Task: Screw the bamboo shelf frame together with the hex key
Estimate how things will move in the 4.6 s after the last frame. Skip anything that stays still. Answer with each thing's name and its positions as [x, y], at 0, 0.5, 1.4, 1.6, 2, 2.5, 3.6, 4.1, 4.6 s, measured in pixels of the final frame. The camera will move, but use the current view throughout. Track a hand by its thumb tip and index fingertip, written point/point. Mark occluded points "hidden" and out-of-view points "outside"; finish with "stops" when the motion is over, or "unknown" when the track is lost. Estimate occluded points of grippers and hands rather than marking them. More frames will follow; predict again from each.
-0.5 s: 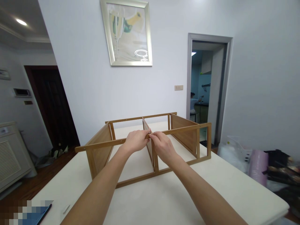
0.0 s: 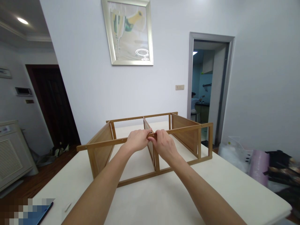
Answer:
small metal screw: hidden hidden [160, 140] [160, 140] [156, 138] [153, 136] hidden hidden hidden
right hand: [152, 136]/[155, 138] [156, 138]/[153, 138] [164, 144]/[160, 142] [163, 144]/[159, 142] [159, 140]/[156, 139] [156, 137]/[153, 137] [155, 136]/[152, 137] [154, 136]/[153, 137] [154, 136]/[154, 140]

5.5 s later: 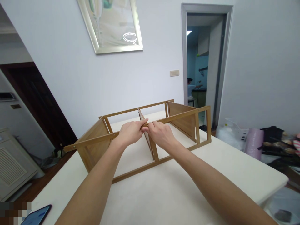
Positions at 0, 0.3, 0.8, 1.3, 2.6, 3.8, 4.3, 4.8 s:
right hand: [146, 127]/[151, 128] [150, 127]/[148, 129] [147, 126]/[151, 129] [150, 126]/[149, 128] [151, 129]/[152, 128] [158, 126]/[155, 125] [156, 120]/[155, 122] [156, 120]/[154, 120]

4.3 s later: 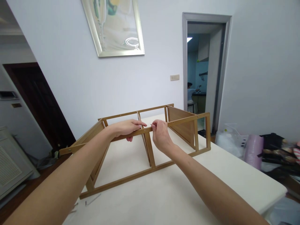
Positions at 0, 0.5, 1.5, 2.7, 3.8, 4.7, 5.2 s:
small metal screw: [152, 125] [151, 124] [148, 126] [143, 126] stops
right hand: [154, 125]/[152, 127] [153, 125]/[151, 125] [151, 126]/[149, 127] [145, 129]/[143, 129] [144, 129]/[143, 130] [143, 128]/[145, 132] [144, 128]/[144, 130]

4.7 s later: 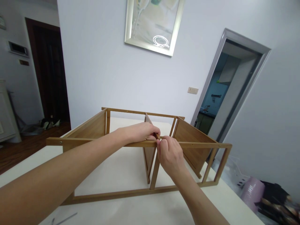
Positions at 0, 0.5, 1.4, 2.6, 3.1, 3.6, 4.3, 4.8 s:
small metal screw: [160, 139] [160, 139] [160, 141] [164, 140] [168, 147] [160, 148] [160, 145] [159, 144]
left hand: [154, 139]/[156, 141] [153, 139]/[156, 141] [153, 138]/[156, 141] [151, 139]/[156, 143] [157, 141]/[159, 141] stops
right hand: [158, 142]/[159, 148] [159, 143]/[158, 146] [158, 145]/[160, 144] [170, 147]/[166, 142] [172, 151]/[170, 150] [163, 152]/[161, 152] [163, 147]/[159, 147] [161, 147]/[159, 148]

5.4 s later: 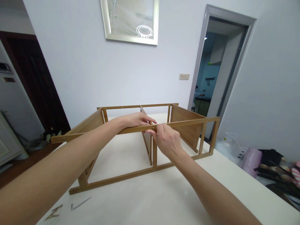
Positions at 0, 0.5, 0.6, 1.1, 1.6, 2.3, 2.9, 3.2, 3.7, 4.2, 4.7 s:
small metal screw: hidden hidden hidden hidden hidden hidden hidden hidden [134, 179] [156, 163] hidden
left hand: [152, 127]/[156, 125] [153, 127]/[156, 125] [153, 127]/[156, 124] [152, 127]/[156, 125] [140, 113]/[145, 111] [61, 207]/[69, 199] [54, 205]/[60, 203] [48, 209]/[52, 213] [134, 182]/[133, 184] [159, 163]/[160, 166] [149, 171]/[146, 160]
right hand: [149, 130]/[157, 131] [152, 127]/[155, 132] [151, 128]/[156, 132] [154, 129]/[153, 129] [150, 137]/[159, 142] [152, 162]/[158, 160] [152, 164]/[157, 163] [152, 164]/[157, 164] [146, 180]/[148, 170] [158, 165]/[153, 159] [161, 158]/[161, 160]

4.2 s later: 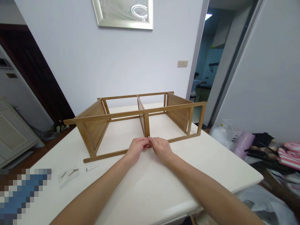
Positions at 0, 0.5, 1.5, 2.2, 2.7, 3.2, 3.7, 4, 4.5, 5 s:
bamboo shelf frame: [143, 121] [143, 121] [143, 120] [141, 117] [141, 116] [139, 113] [138, 111] [137, 108] stops
small metal screw: [149, 141] hidden hidden hidden hidden hidden hidden hidden [145, 132] [141, 131]
left hand: [151, 140]/[152, 143] [144, 148]/[143, 140] [148, 140]/[146, 134] [147, 134]/[145, 132] [143, 141]/[142, 140] [140, 130]/[143, 128] [138, 127]/[141, 126] [138, 126]/[141, 125] [140, 125]/[144, 122] [141, 124]/[146, 121]
right hand: [151, 143]/[147, 139] [155, 138]/[155, 140] [152, 137]/[151, 139] [141, 126]/[140, 129] [140, 117]/[140, 119] [137, 111]/[138, 114] [151, 120]/[148, 118] [151, 131]/[147, 125] [146, 133]/[145, 133] [142, 132]/[142, 133]

